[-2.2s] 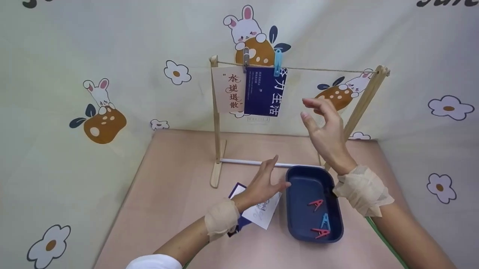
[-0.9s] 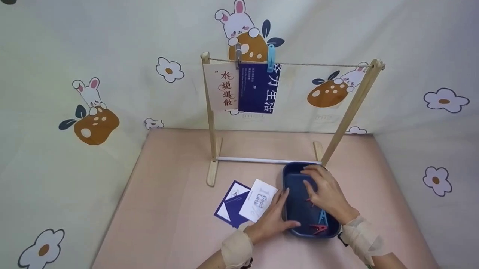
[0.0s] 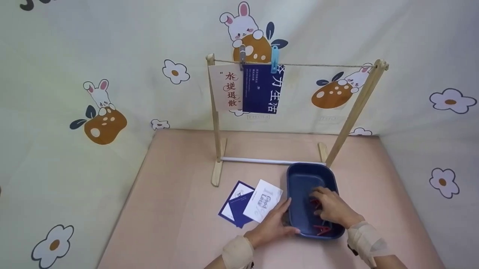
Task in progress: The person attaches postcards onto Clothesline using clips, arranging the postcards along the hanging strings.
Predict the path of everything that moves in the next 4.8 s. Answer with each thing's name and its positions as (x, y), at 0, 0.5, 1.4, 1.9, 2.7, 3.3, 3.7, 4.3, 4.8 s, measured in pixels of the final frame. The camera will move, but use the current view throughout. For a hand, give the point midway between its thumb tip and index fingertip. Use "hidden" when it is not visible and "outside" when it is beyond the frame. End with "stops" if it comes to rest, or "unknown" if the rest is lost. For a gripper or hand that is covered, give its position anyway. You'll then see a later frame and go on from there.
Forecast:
red clip: (315, 203) hidden hidden hidden hidden (298, 198) (291, 198) (283, 200) (287, 201)
left hand: (292, 215) (292, 215) (291, 215) (292, 216) (277, 214) (254, 211) (252, 209) (249, 208) (246, 209)
right hand: (310, 206) (313, 209) (311, 207) (313, 208) (301, 203) (292, 200) (285, 201) (276, 204) (281, 205)

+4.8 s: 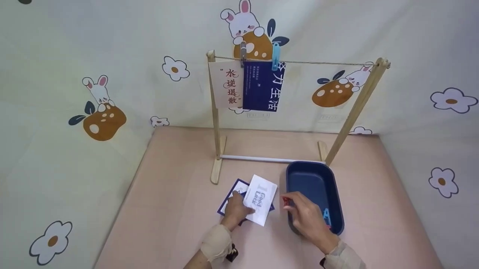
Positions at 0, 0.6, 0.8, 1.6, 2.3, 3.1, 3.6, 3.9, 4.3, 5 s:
white Good Luck postcard: (259, 200) (267, 195) (269, 188) (273, 147) (284, 108) (289, 88) (293, 93) (292, 92) (292, 91) (293, 88)
red clip: (286, 200) (294, 183) (295, 176) (300, 128) (311, 90) (319, 54) (312, 57) (312, 58) (307, 61) (304, 57)
left hand: (245, 207) (253, 206) (257, 199) (260, 156) (270, 120) (274, 103) (276, 106) (277, 107) (279, 106) (272, 105)
right hand: (280, 203) (289, 189) (290, 179) (297, 124) (310, 82) (320, 44) (310, 46) (310, 48) (303, 53) (302, 54)

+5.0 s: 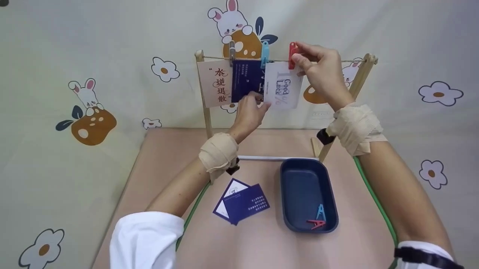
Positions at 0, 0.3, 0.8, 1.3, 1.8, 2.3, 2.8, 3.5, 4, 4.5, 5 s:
left hand: (263, 103) (257, 104) (251, 113) (253, 127) (264, 148) (270, 166) (279, 187) (289, 210) (290, 218) stops
right hand: (291, 52) (293, 55) (295, 71) (298, 97) (296, 126) (295, 145) (295, 168) (302, 193) (315, 212) stops

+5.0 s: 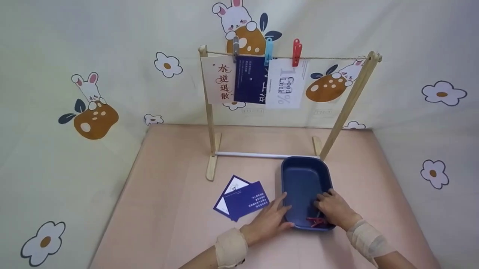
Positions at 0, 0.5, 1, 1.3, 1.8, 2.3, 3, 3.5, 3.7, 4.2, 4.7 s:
light blue clip: hidden hidden hidden hidden hidden (311, 206) (297, 184) (286, 175) stops
right hand: (319, 211) (318, 213) (314, 214) (313, 215) (312, 216) (308, 213) (293, 190) (282, 182) (282, 180) stops

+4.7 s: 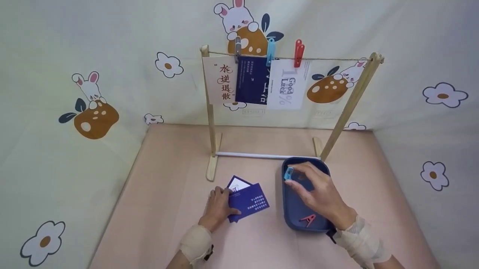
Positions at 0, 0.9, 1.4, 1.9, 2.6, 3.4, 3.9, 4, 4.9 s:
navy postcard with small white text: (248, 202) (246, 205) (256, 194) (268, 165) (294, 147) (309, 113) (309, 97) (308, 93) (311, 89)
light blue clip: (288, 174) (290, 177) (294, 174) (299, 163) (310, 135) (327, 89) (338, 59) (340, 55) (332, 54)
left hand: (233, 204) (227, 207) (237, 201) (251, 177) (276, 160) (290, 131) (291, 116) (290, 113) (294, 107)
right hand: (285, 179) (287, 179) (291, 176) (298, 162) (312, 131) (329, 80) (342, 50) (344, 45) (335, 44)

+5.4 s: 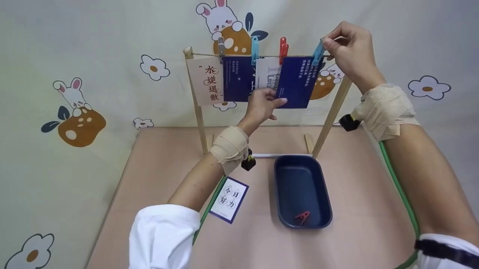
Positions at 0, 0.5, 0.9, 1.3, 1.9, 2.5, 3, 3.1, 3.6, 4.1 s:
left hand: (281, 101) (282, 105) (277, 106) (270, 105) (269, 102) (268, 131) (276, 147) (279, 157) (286, 191) (288, 209)
right hand: (319, 44) (314, 47) (313, 45) (317, 47) (327, 71) (321, 117) (302, 146) (300, 153) (296, 178) (292, 200)

